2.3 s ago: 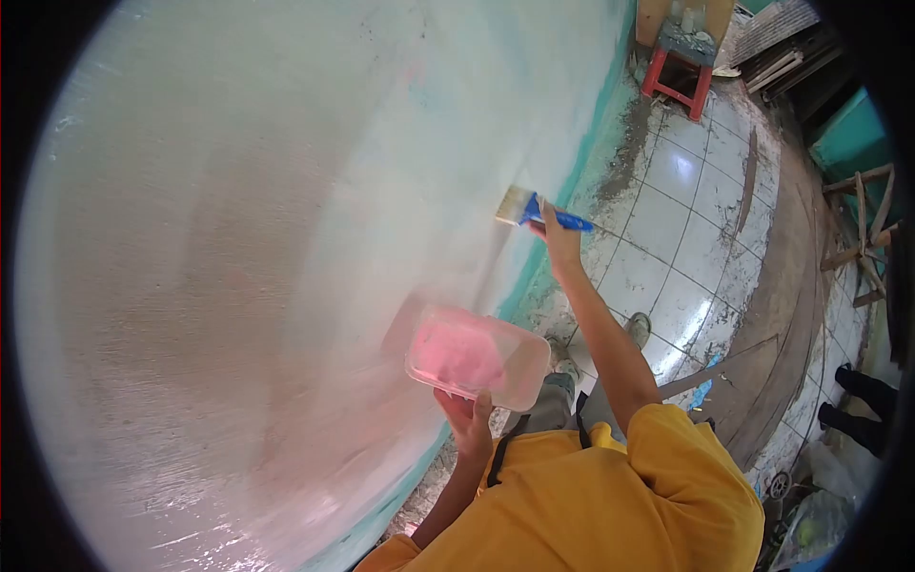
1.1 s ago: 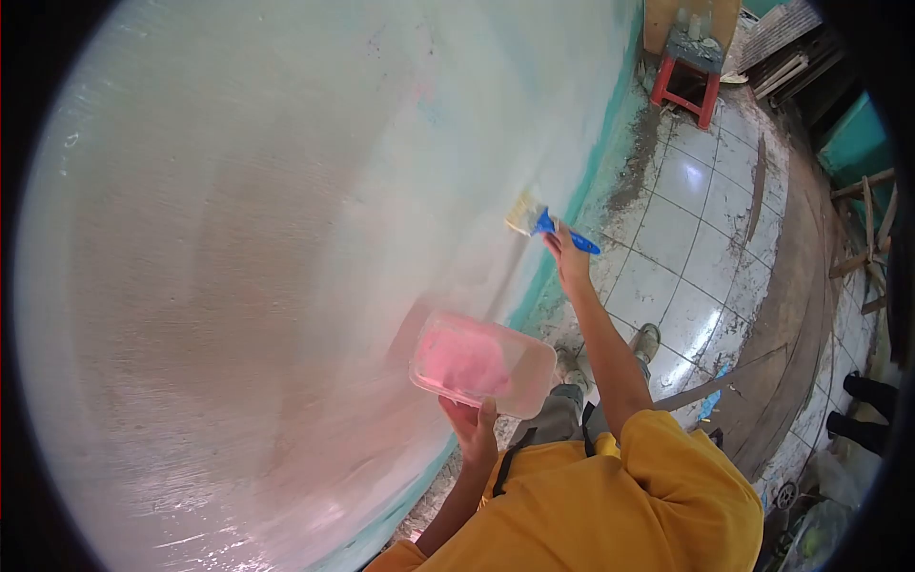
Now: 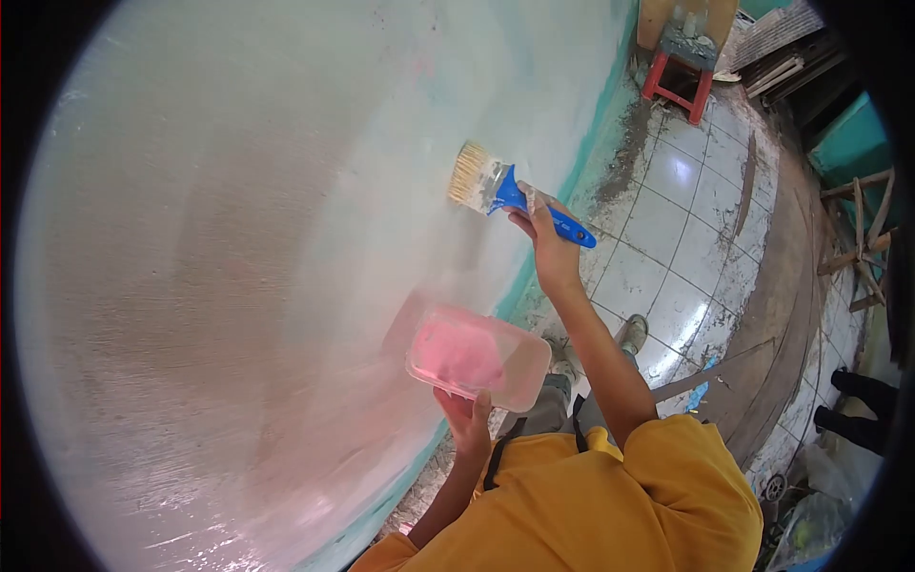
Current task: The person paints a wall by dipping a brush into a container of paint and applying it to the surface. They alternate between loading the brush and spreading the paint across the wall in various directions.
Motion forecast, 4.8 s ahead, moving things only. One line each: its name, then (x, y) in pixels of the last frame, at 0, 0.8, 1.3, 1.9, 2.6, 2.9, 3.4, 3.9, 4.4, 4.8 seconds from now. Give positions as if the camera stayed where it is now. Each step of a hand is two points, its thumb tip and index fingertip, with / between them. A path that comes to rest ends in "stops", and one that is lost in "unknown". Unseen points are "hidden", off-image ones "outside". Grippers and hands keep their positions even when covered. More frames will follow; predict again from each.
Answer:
paintbrush with blue handle: (515, 194) (519, 231) (503, 208) (501, 213) (450, 191) (486, 218) (452, 173) (523, 253) (590, 302) (577, 330)
clear plastic tub of pink paint: (478, 357) (473, 359) (474, 363) (472, 365) (454, 368) (451, 368) (455, 371) (466, 368) (477, 330) (496, 318)
left hand: (485, 391)/(444, 365) (482, 393)/(442, 367) (483, 397)/(445, 371) (482, 400)/(443, 374) (465, 409)/(427, 380) (457, 410)/(422, 381) (465, 410)/(427, 383) (478, 405)/(437, 382) (497, 369)/(446, 346) (531, 363)/(458, 332)
right hand: (532, 199)/(519, 189) (533, 228)/(523, 223) (524, 209)/(508, 201) (512, 213)/(502, 204) (462, 175)/(451, 171) (502, 214)/(492, 209) (464, 165)/(455, 158) (530, 245)/(524, 246) (589, 286)/(588, 287) (563, 319)/(576, 324)

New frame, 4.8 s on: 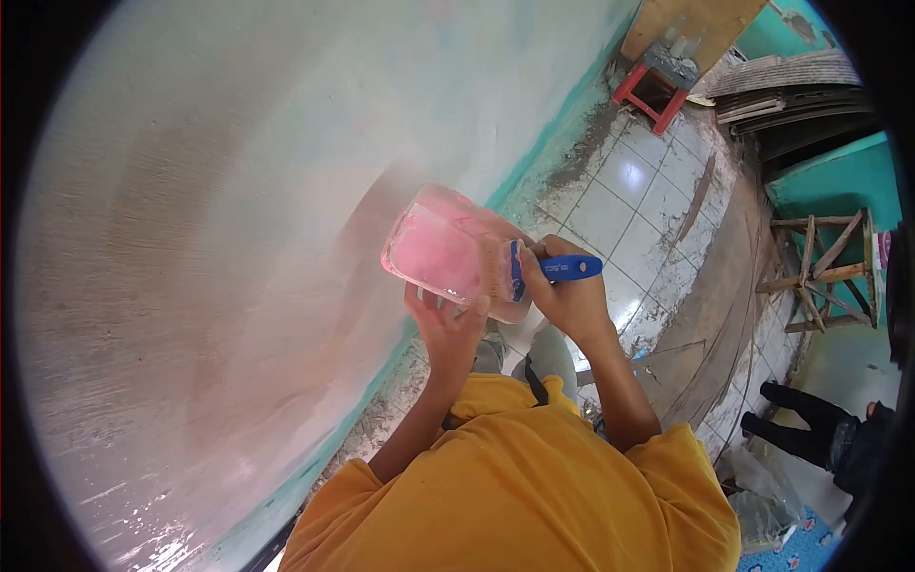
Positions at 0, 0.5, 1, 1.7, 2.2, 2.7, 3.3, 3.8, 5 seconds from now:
paintbrush with blue handle: (536, 269) (570, 257) (598, 195) (517, 160) (531, 99) (524, 110) (516, 162) (512, 163) (515, 120)
clear plastic tub of pink paint: (456, 255) (460, 245) (469, 231) (456, 250) (451, 261) (453, 263) (460, 270) stops
left hand: (486, 300)/(417, 266) (475, 279)/(423, 258) (480, 263)/(430, 248) (466, 276)/(419, 266) (458, 287)/(414, 274) (462, 288)/(419, 276) (466, 292)/(428, 281) (465, 295)/(427, 284) (472, 295)/(431, 282)
right hand: (524, 257)/(535, 264) (570, 241)/(566, 251) (608, 174)/(593, 187) (525, 153)/(516, 150) (539, 93)/(532, 83) (525, 101)/(521, 93) (516, 154)/(514, 149) (518, 155)/(512, 149) (525, 116)/(519, 103)

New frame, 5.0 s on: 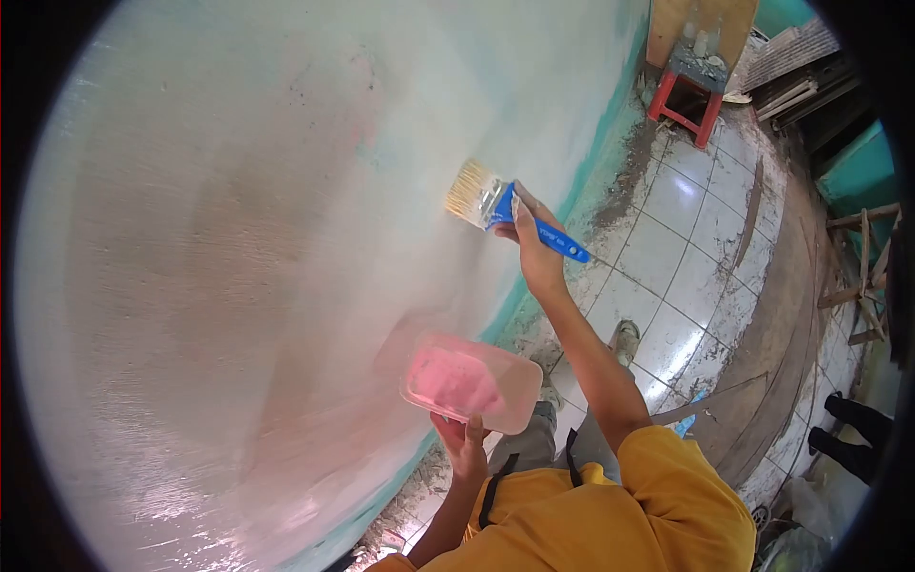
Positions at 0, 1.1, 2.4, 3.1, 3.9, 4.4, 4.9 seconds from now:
paintbrush with blue handle: (510, 210) (507, 274) (665, 305) (692, 244) (606, 123) (542, 155) (500, 42)
clear plastic tub of pink paint: (472, 382) (455, 397) (527, 296) (577, 256) (527, 271) (484, 310) (473, 315)
left hand: (474, 415)/(442, 393) (457, 426)/(428, 403) (560, 339)/(491, 318) (605, 292)/(540, 284) (548, 301)/(493, 302) (493, 344)/(448, 332) (481, 354)/(438, 333)
right hand: (520, 206)/(515, 184) (506, 269)/(509, 255) (650, 299)/(640, 273) (686, 237)/(677, 213) (605, 110)/(594, 96) (542, 142)/(537, 132) (508, 16)/(499, 16)

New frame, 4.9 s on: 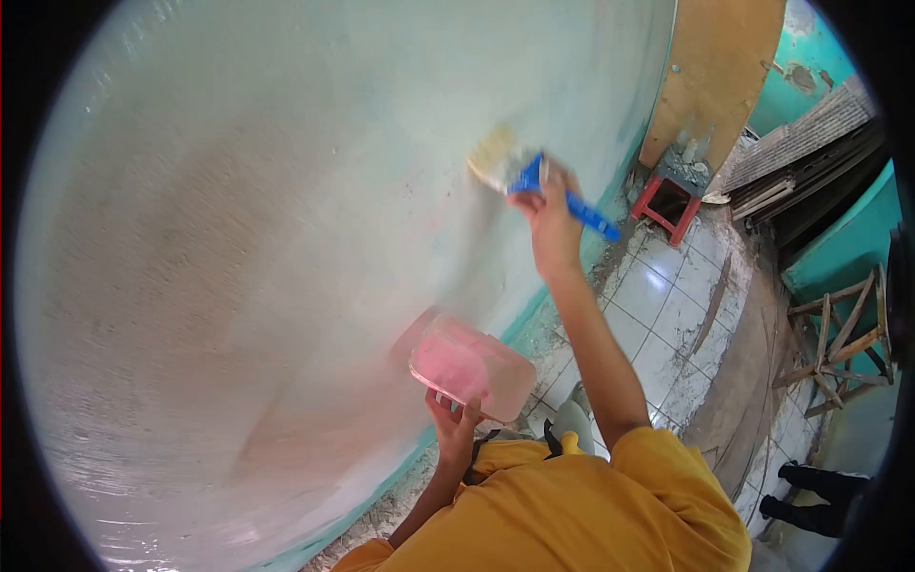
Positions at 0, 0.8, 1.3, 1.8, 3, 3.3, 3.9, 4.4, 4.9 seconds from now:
paintbrush with blue handle: (538, 182) (530, 229) (518, 110) (527, 192) (516, 189) (479, 62) (471, 57) (494, 181) (496, 215)
clear plastic tub of pink paint: (472, 369) (468, 371) (471, 371) (473, 372) (498, 363) (517, 370) (509, 365) (497, 372) (480, 373)
left hand: (476, 398)/(439, 379) (471, 399)/(436, 380) (473, 401)/(438, 380) (476, 402)/(440, 380) (516, 391)/(470, 384) (538, 397)/(491, 394) (531, 394)/(483, 391) (516, 400)/(471, 396) (498, 401)/(454, 394)
right hand: (549, 168)/(540, 158) (536, 217)/(532, 209) (531, 89)/(519, 80) (529, 175)/(525, 164) (506, 168)/(508, 163) (459, 70)/(454, 30) (459, 66)/(426, 53) (487, 176)/(453, 170) (500, 217)/(462, 206)

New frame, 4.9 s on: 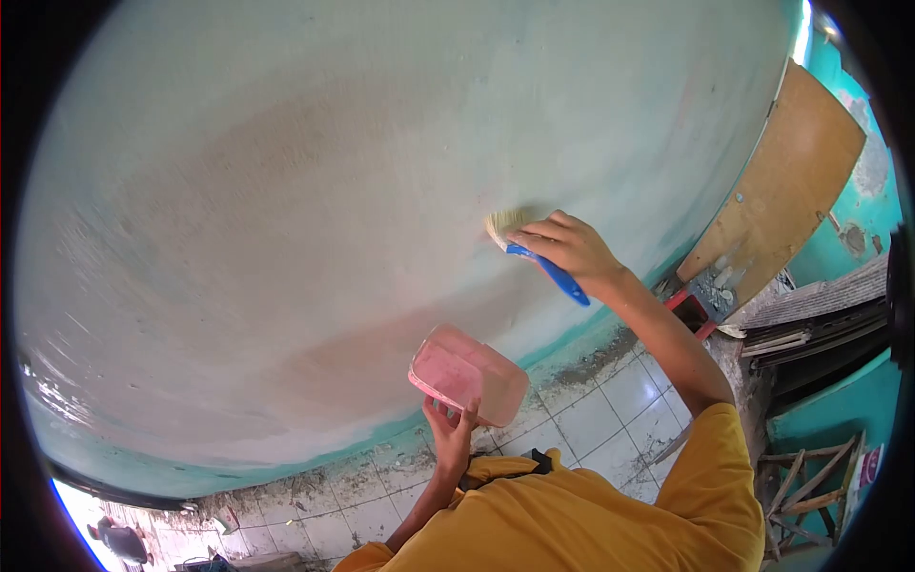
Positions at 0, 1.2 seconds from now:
paintbrush with blue handle: (535, 253) (552, 151)
clear plastic tub of pink paint: (467, 376) (487, 369)
left hand: (473, 403)/(437, 387) (493, 395)/(456, 382)
right hand: (537, 257)/(514, 235) (546, 154)/(531, 135)

